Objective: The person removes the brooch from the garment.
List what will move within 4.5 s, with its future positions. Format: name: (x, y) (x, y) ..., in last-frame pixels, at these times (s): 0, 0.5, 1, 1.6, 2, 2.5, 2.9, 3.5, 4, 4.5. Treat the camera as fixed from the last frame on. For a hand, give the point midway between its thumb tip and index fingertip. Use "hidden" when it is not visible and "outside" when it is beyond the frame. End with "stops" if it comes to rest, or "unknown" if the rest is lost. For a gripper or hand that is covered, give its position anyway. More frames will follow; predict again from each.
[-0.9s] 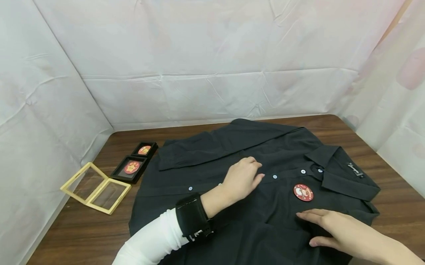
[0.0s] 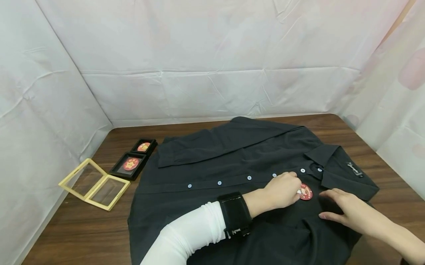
round red and white pin badge: (304, 192) (308, 194) hidden hidden hidden (306, 183) (302, 182) (300, 176) (297, 174) (295, 175)

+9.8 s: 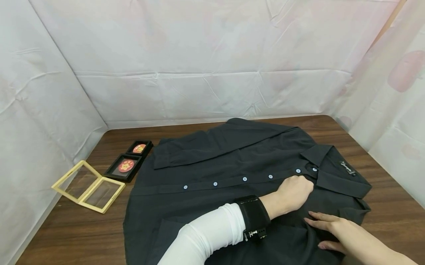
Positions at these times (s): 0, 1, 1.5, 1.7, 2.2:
round red and white pin badge: hidden hidden (295, 172) (288, 171) (273, 167)
left hand: (309, 192) (304, 183) (295, 173) (287, 170) (272, 164)
right hand: (312, 238) (314, 239) (314, 236) (309, 228) (297, 201)

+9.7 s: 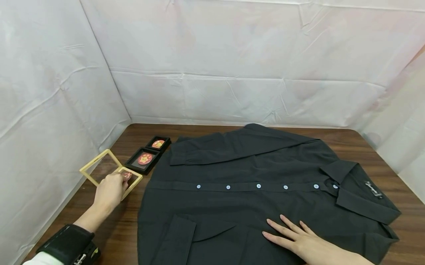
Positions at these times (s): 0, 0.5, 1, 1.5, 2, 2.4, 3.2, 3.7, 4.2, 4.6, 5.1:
yellow hinged display case: (112, 177) (112, 177) (112, 177) (112, 177) (111, 176) (111, 176) (111, 176) (113, 177) (116, 178) (119, 180) (121, 181)
left hand: (123, 184) (120, 188) (117, 176) (101, 159) (91, 159) (92, 161) (92, 158) (99, 162) (106, 165) (112, 170) (118, 175)

